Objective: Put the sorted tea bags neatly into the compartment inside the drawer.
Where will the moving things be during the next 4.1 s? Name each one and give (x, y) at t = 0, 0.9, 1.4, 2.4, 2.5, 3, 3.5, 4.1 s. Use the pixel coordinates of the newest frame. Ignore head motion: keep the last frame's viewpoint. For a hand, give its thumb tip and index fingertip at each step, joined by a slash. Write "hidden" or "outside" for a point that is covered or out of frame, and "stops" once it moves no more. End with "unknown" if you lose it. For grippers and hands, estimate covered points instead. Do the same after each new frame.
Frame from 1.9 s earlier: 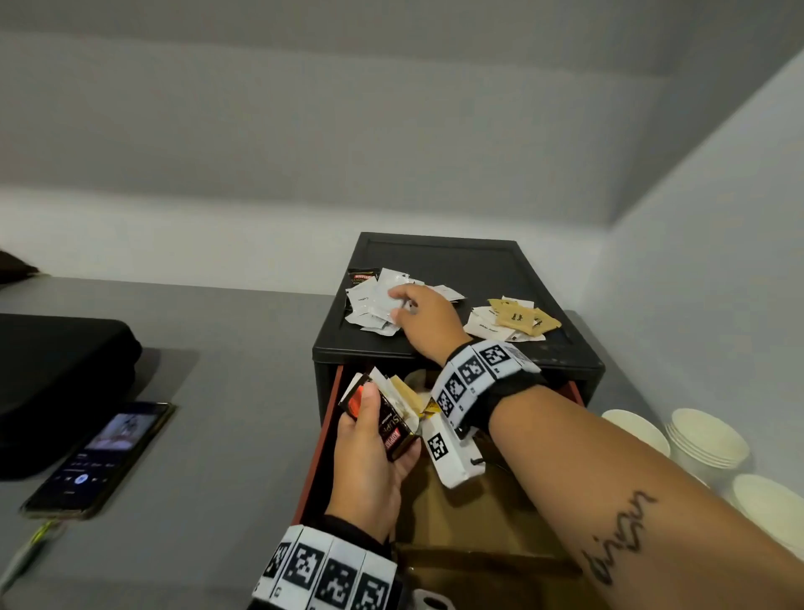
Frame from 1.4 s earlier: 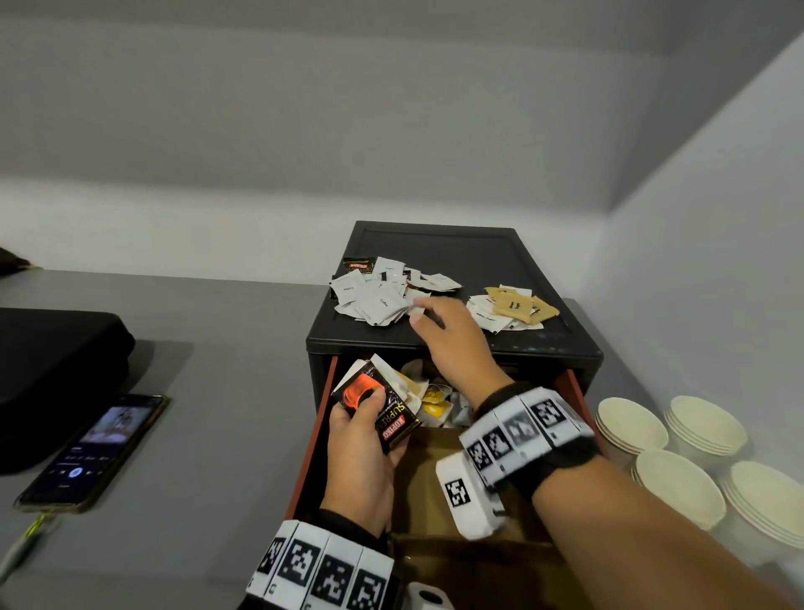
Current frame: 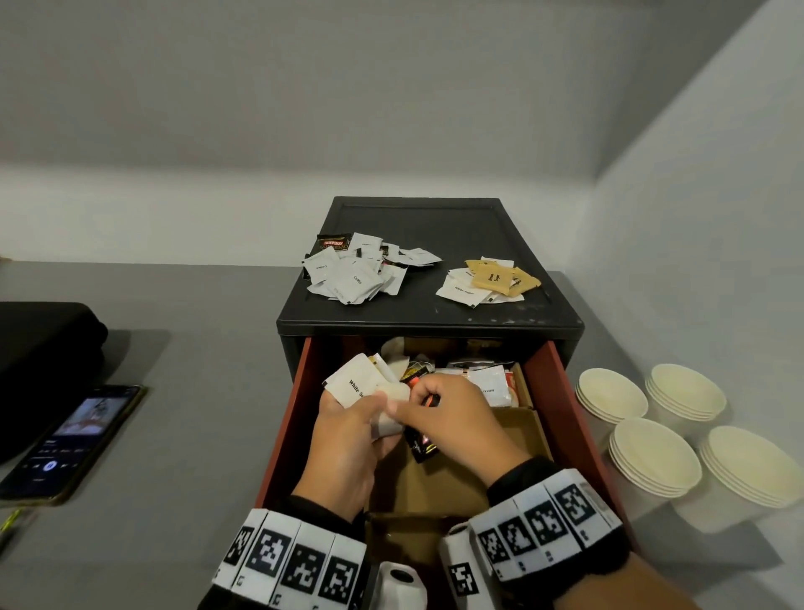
black and red coffee sachet: (421, 421) (421, 401) (430, 405) (441, 395) (442, 394) (447, 403) (486, 329) (525, 287)
white creamer sachet: hidden hidden hidden (373, 380) (371, 376) (362, 369) stops
brown sugar packet: hidden (391, 418) (396, 406) (407, 381) (407, 378) (442, 361) (490, 289) (490, 268)
white sugar packet: (358, 382) (368, 390) (388, 380) (436, 359) (452, 349) (448, 333) (494, 263) (512, 277)
white sugar packet: hidden hidden hidden (408, 424) (404, 422) (394, 409) stops
left hand: (381, 389)/(362, 362) (370, 387)/(369, 370) (391, 390)/(393, 377) (398, 392)/(397, 371) (395, 389)/(391, 370) (380, 378)/(377, 360) (366, 373)/(365, 357) (369, 373)/(372, 363)
right hand: (386, 400)/(406, 418) (399, 374)/(401, 392) (409, 374)/(402, 382) (429, 344)/(421, 364) (440, 336)/(438, 364) (435, 353)/(421, 352) (489, 290)/(481, 304) (526, 263)/(529, 269)

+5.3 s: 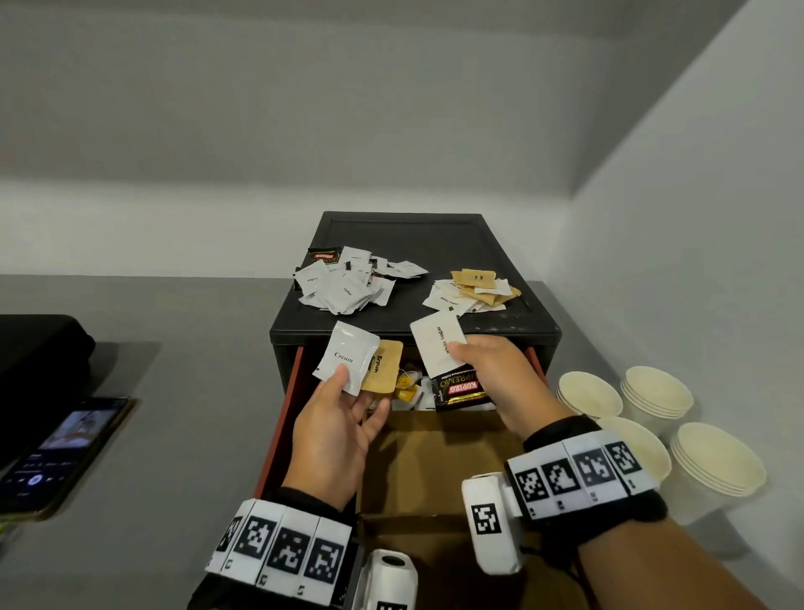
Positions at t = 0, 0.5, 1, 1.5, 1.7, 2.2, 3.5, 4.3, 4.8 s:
black and red coffee sachet: (460, 387) (417, 407) (409, 390) (406, 372) (404, 372) (404, 376) (410, 389) (343, 316) (343, 285)
white creamer sachet: (347, 356) (369, 356) (386, 361) (381, 360) (379, 361) (379, 368) (385, 369) (482, 378) (468, 387)
brown sugar packet: (382, 366) (402, 368) (414, 335) (450, 309) (455, 308) (482, 290) stops
white sugar packet: (440, 342) (414, 343) (424, 320) (471, 279) (475, 277) (485, 271) hidden hidden hidden
left hand: (345, 364)/(359, 354) (363, 363)/(378, 346) (381, 367)/(396, 357) (377, 366)/(386, 357) (375, 367)/(384, 357) (373, 371)/(382, 362) (379, 374)/(391, 367) (338, 338)/(338, 317) (336, 287)/(326, 293)
right hand: (447, 344)/(435, 349) (399, 364)/(387, 367) (417, 335)/(399, 346) (460, 297)/(454, 290) (465, 299)/(458, 289) (488, 274)/(503, 259) (386, 357)/(397, 363) (475, 395)/(466, 384) (460, 406)/(465, 393)

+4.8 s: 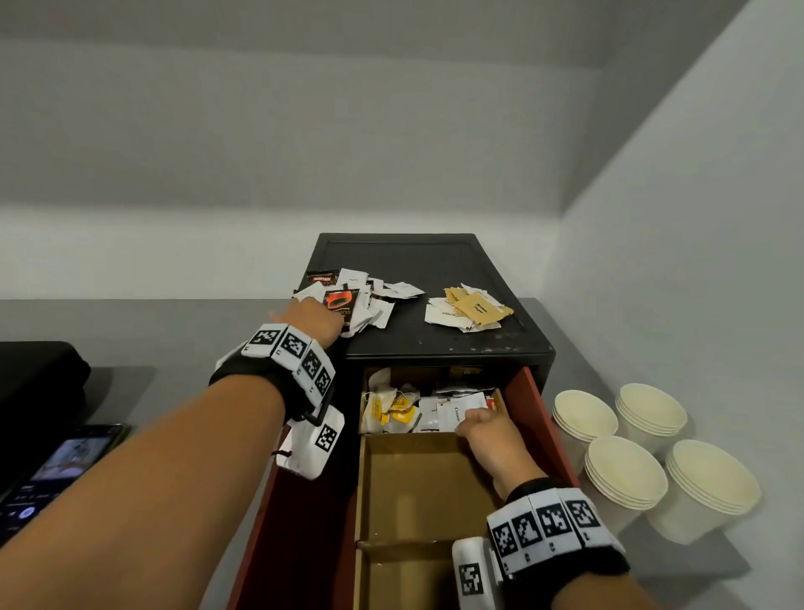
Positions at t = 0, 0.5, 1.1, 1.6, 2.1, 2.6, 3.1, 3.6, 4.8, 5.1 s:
bunch of yellow-tagged tea bags: (392, 409) (392, 409) (392, 409) (392, 409) (398, 401) (375, 401) (369, 421) (417, 430) (434, 456) (429, 455)
left hand: (333, 311)/(323, 316) (366, 321)/(332, 287) (416, 392)/(412, 388) (372, 389)/(374, 372) (389, 419)/(386, 401) (381, 411)/(386, 414) (353, 423)/(356, 402) (412, 440)/(414, 442) (442, 450)/(433, 411) (439, 454)/(436, 439)
right hand: (457, 428)/(462, 414) (446, 424)/(452, 405) (444, 423)/(439, 413) (438, 434)/(447, 429) (425, 410)/(422, 417) (393, 401)/(396, 410) (395, 396)/(401, 408) (428, 416)/(426, 402) (437, 414)/(435, 406) (447, 397)/(423, 403)

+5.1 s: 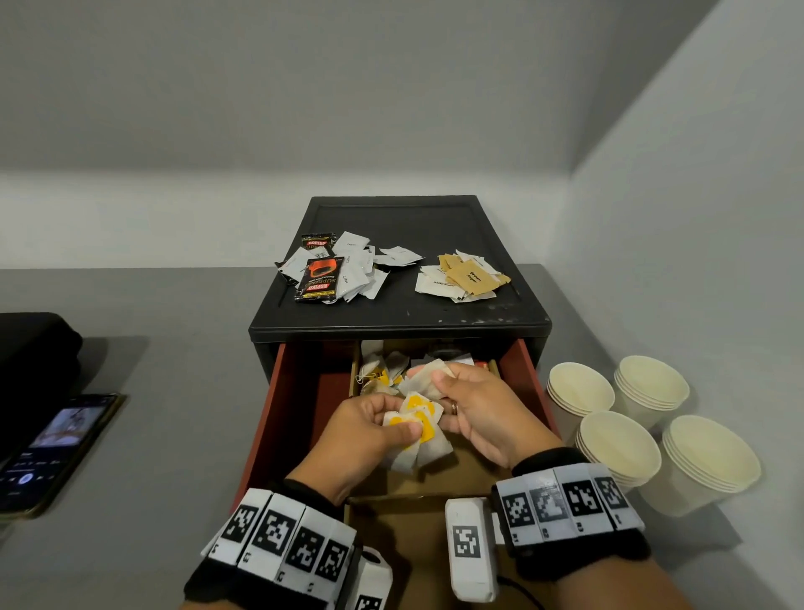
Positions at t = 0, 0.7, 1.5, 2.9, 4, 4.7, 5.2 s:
bunch of yellow-tagged tea bags: (417, 426) (405, 428) (404, 430) (391, 418) (365, 399) (415, 401) (408, 411)
left hand: (422, 428)/(420, 413) (408, 424)/(412, 418) (413, 431)/(398, 399) (402, 407)/(409, 387) (361, 392)/(364, 382) (416, 400)/(418, 381) (405, 414)/(399, 373)
right hand: (432, 370)/(406, 376) (428, 397)/(423, 410) (424, 399)/(410, 408) (393, 411)/(385, 398) (397, 380)/(376, 378) (432, 402)/(395, 367) (429, 376)/(423, 386)

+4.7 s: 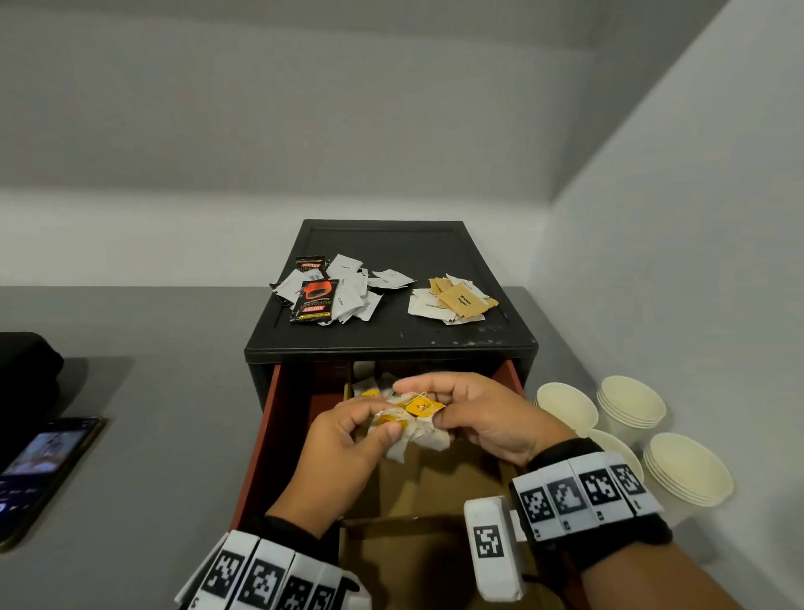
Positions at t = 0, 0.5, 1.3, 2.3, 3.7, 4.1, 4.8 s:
bunch of yellow-tagged tea bags: (412, 421) (406, 433) (386, 424) (366, 447) (358, 429) (381, 439) outside
left hand: (413, 420)/(414, 402) (402, 434)/(396, 394) (376, 402)/(371, 387) (342, 388)/(392, 398) (343, 388)/(361, 384) (355, 389)/(386, 399) (354, 442)/(354, 469)
right hand: (428, 422)/(392, 388) (424, 397)/(420, 406) (389, 406)/(384, 401) (363, 449)/(347, 411) (367, 435)/(356, 420) (384, 429)/(372, 422) outside/(361, 607)

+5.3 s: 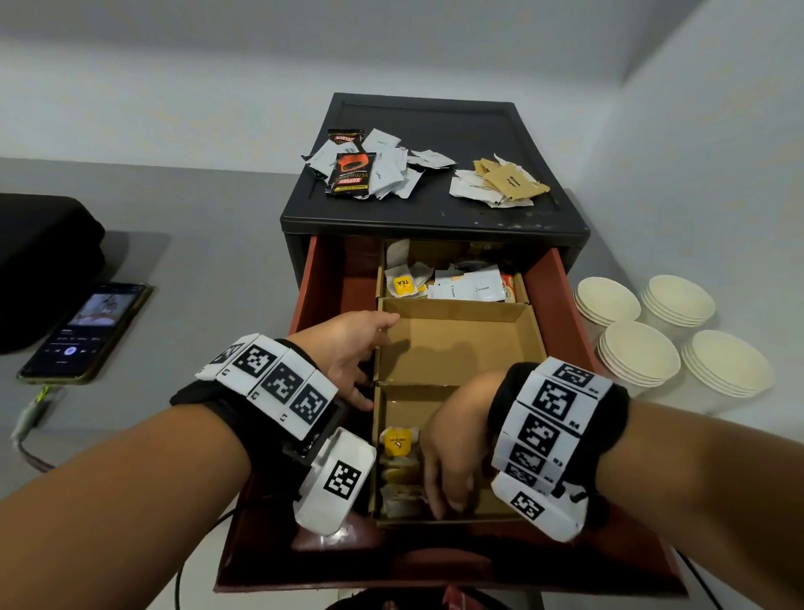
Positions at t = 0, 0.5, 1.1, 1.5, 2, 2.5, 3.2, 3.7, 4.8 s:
bunch of yellow-tagged tea bags: (401, 472) (401, 472) (401, 472) (402, 455) (401, 457) (399, 457) (400, 459) (400, 461) (400, 471)
left hand: (395, 320)/(391, 346) (398, 322)/(390, 343) (400, 326)/(390, 345) (400, 326)/(390, 346) (401, 327)/(397, 349) (403, 329)/(392, 348) (388, 397)/(381, 380) (387, 381)/(383, 374) (402, 410)/(407, 389)

